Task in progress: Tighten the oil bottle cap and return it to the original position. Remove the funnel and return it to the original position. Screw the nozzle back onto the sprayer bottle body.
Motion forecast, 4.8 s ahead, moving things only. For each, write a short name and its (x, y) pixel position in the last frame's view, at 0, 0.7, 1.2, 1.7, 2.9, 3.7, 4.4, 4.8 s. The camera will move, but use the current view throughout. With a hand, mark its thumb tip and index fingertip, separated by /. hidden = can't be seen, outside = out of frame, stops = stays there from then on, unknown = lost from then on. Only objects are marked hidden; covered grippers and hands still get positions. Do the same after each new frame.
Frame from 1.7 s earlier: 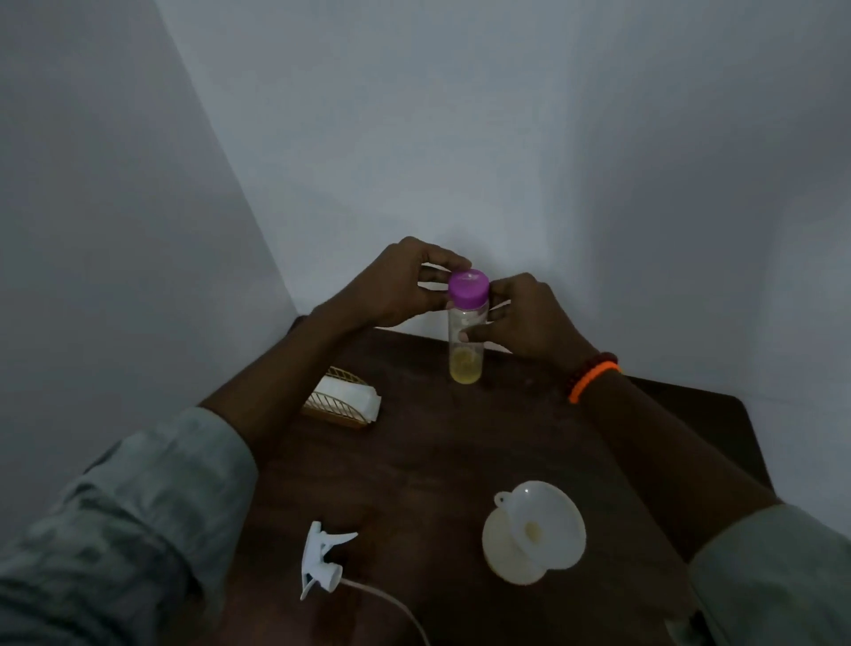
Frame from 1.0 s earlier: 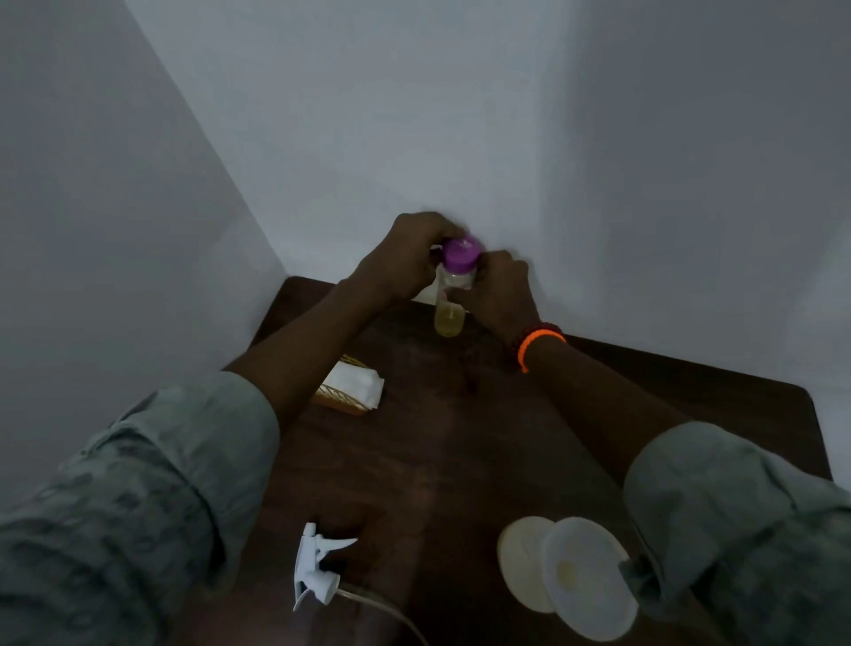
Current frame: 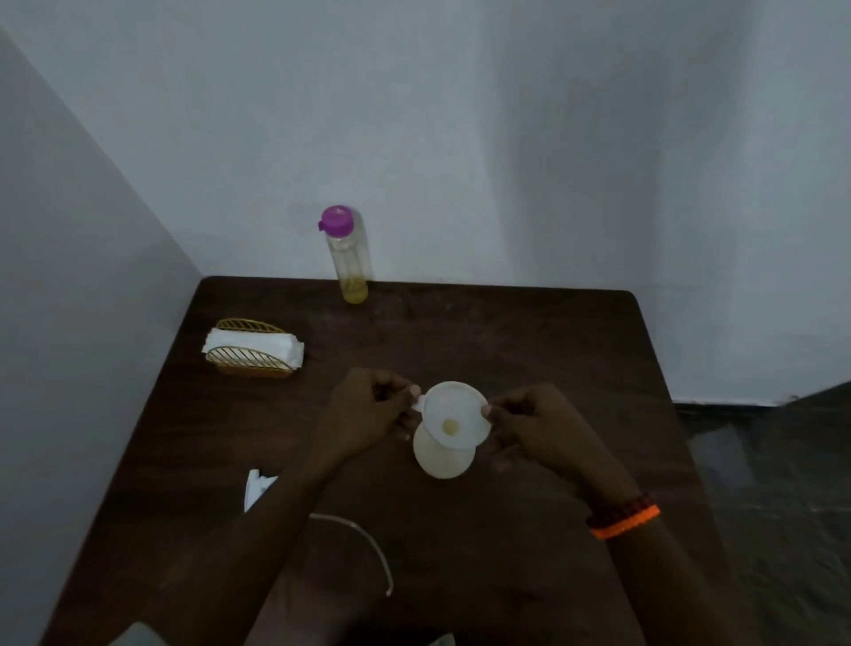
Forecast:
white plastic funnel: (455, 414) (459, 407) (441, 340) (410, 302) stops
white trigger spray nozzle with tube: (257, 489) (257, 489) (257, 489) (257, 489) (257, 489) (256, 497) (239, 459) (258, 334)
left hand: (415, 391)/(419, 397) (414, 392)/(421, 390) (396, 341)/(404, 331) (379, 310)/(383, 300) (250, 440)/(246, 440) (264, 507)/(243, 517) (233, 464)/(244, 468) (239, 372)/(250, 348)
right hand: (489, 410)/(479, 414) (493, 398)/(484, 398) (475, 331)/(465, 317) (429, 293)/(426, 286) (504, 462)/(500, 476) (391, 591)/(386, 597) (396, 541)/(384, 540) (434, 427)/(436, 417)

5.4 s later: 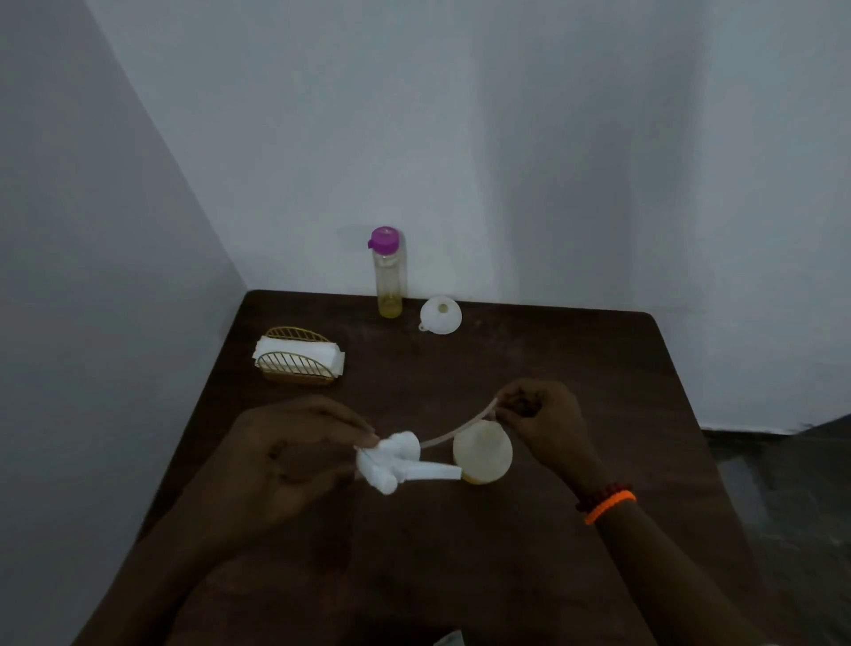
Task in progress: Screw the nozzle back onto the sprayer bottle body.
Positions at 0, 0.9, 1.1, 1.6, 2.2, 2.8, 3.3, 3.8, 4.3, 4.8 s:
white trigger spray nozzle with tube: (398, 464) (512, 408) (512, 418) (511, 414) (506, 421) stops
left hand: (361, 495)/(377, 466) (510, 418)/(509, 407) (509, 427)/(510, 411) (508, 425)/(496, 403) (513, 434)/(491, 423) (517, 430)/(511, 402) (514, 438)/(501, 396) (508, 440)/(486, 419) (515, 432)/(496, 405) (502, 442)/(480, 420)
right hand: (497, 413)/(497, 404) (485, 448)/(488, 427) (488, 447)/(490, 431) (485, 449)/(489, 433) (490, 449)/(489, 436) (489, 450)/(484, 433) (491, 447)/(487, 435) (488, 447)/(487, 442) (491, 450)/(488, 431) (490, 451)/(486, 439)

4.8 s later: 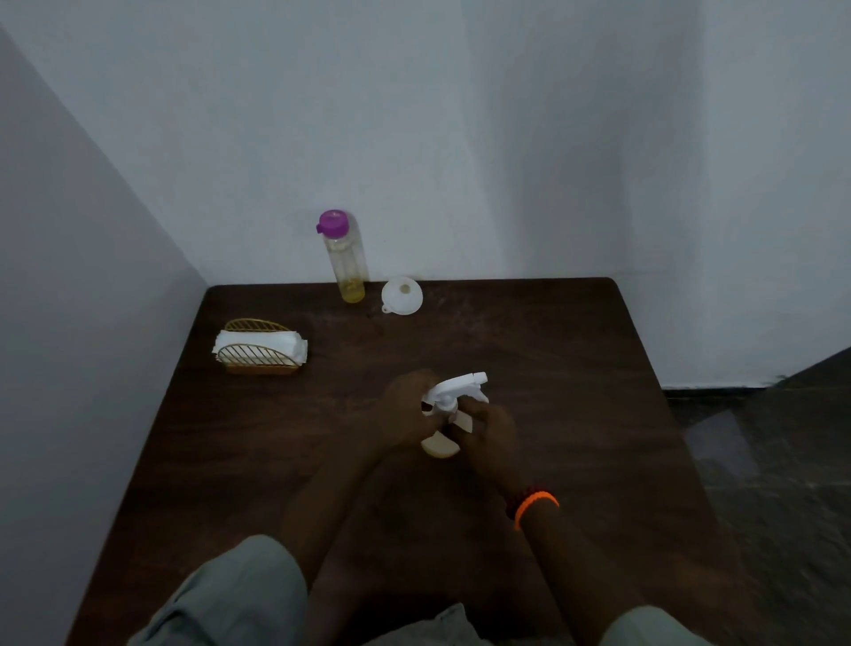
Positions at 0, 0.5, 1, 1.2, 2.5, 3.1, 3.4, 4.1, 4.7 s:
translucent sprayer bottle body: (445, 436) (446, 435) (449, 435) (450, 435) (448, 433) (447, 429) (440, 428) (444, 437) (464, 477)
left hand: (455, 412)/(435, 393) (464, 406)/(440, 382) (472, 393)/(439, 382) (463, 404)/(433, 391) (456, 399)/(413, 359) (455, 393)/(416, 356) (453, 395)/(424, 355) (453, 412)/(448, 364) (472, 435)/(438, 389)
right hand: (445, 423)/(441, 411) (440, 420)/(439, 411) (443, 421)/(445, 409) (443, 421)/(438, 406) (439, 416)/(441, 396) (437, 412)/(441, 401) (436, 406)/(437, 395) (442, 426)/(448, 417) (455, 453)/(454, 439)

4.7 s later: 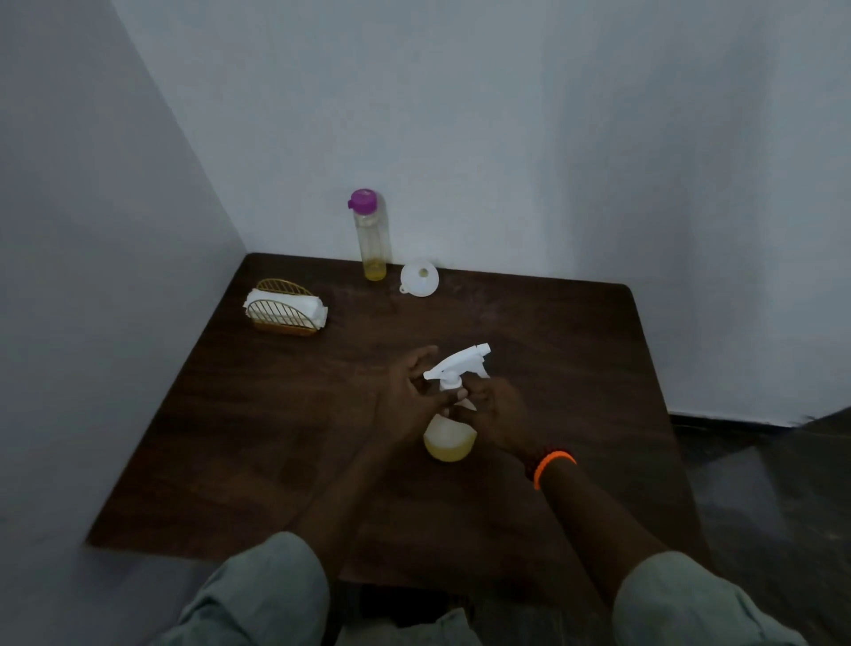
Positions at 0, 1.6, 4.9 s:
white trigger spray nozzle with tube: (457, 366) (445, 477) (464, 285)
translucent sprayer bottle body: (449, 433) (505, 584) (471, 352)
left hand: (461, 394)/(436, 352) (481, 499)/(469, 490) (460, 370)/(457, 318)

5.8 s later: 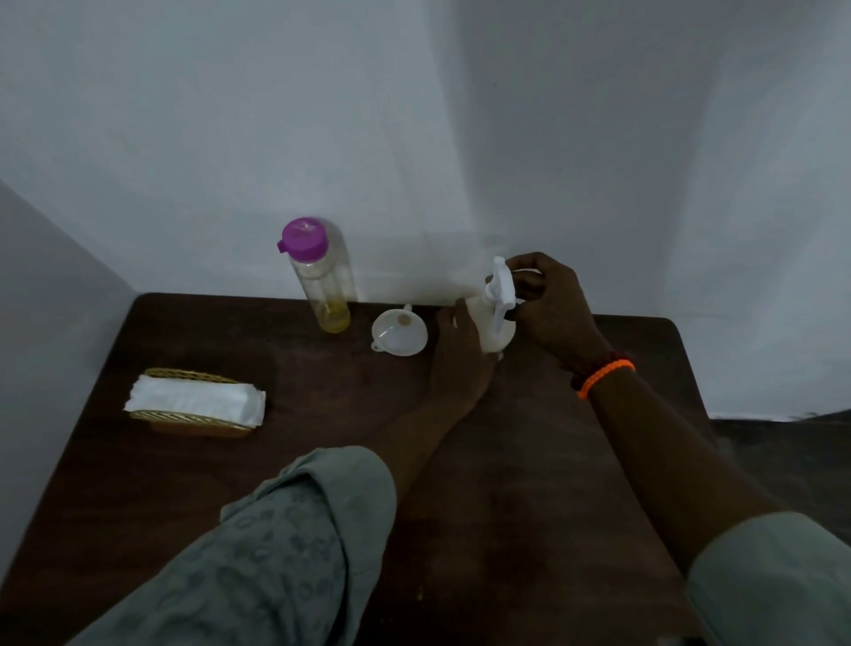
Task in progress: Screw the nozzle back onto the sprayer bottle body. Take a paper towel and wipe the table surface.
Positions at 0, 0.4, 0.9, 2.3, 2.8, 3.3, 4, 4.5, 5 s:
white paper towel: hidden hidden hidden (181, 398) (156, 401) (176, 423) (339, 607) (371, 641) outside
left hand: (504, 356)/(456, 306) (494, 361)/(456, 311) (336, 449)/(337, 434) (118, 386)/(119, 378) (80, 377)/(80, 371) (69, 408)/(82, 411) (321, 562)/(342, 558) (354, 633)/(358, 595) (349, 628)/(364, 582)
right hand: (504, 311)/(509, 278) (511, 322)/(521, 286) (373, 472)/(383, 483) (237, 390)/(241, 389) (223, 391)/(219, 389) (260, 405)/(253, 410) outside/(347, 612) (394, 622)/(379, 623) (414, 600)/(408, 609)

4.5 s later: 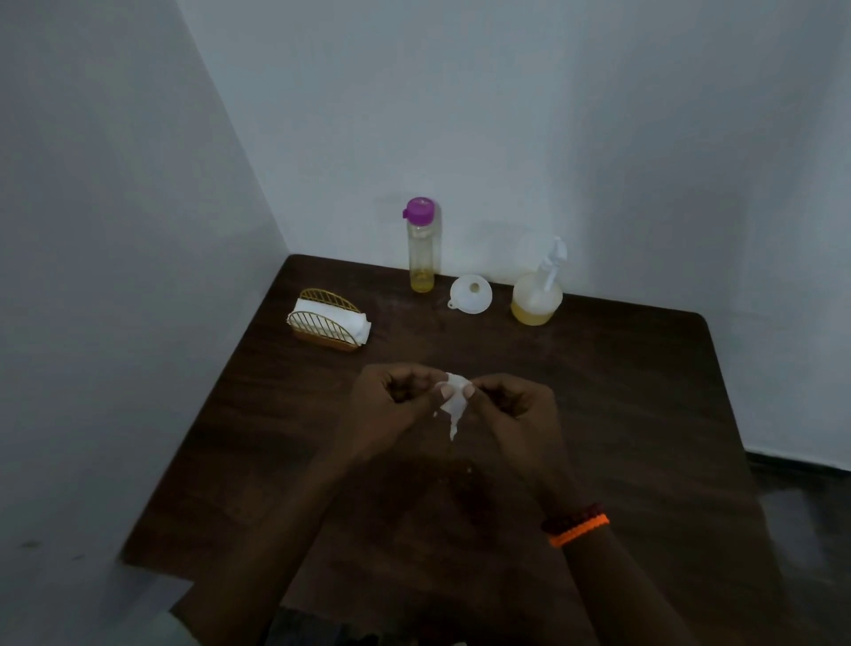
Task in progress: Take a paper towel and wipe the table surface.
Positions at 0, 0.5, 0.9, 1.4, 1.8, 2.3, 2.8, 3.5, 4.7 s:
white paper towel: (455, 398) (467, 416) (451, 408) (453, 423) (459, 421) (468, 462) (479, 363) (467, 421) (442, 456)
left hand: (447, 389)/(449, 377) (442, 395)/(451, 378) (425, 384)/(437, 372) (412, 396)/(424, 386) (409, 426)/(425, 395) (456, 460)/(463, 447) (449, 361)/(453, 350) (349, 419)/(359, 398) (340, 433)/(338, 410)
right hand: (469, 389)/(461, 388) (481, 384)/(477, 387) (465, 422)/(461, 421) (483, 415)/(475, 412) (484, 408)/(471, 401) (489, 443)/(475, 435) (519, 371)/(506, 362) (446, 437)/(463, 406) (388, 483)/(429, 443)

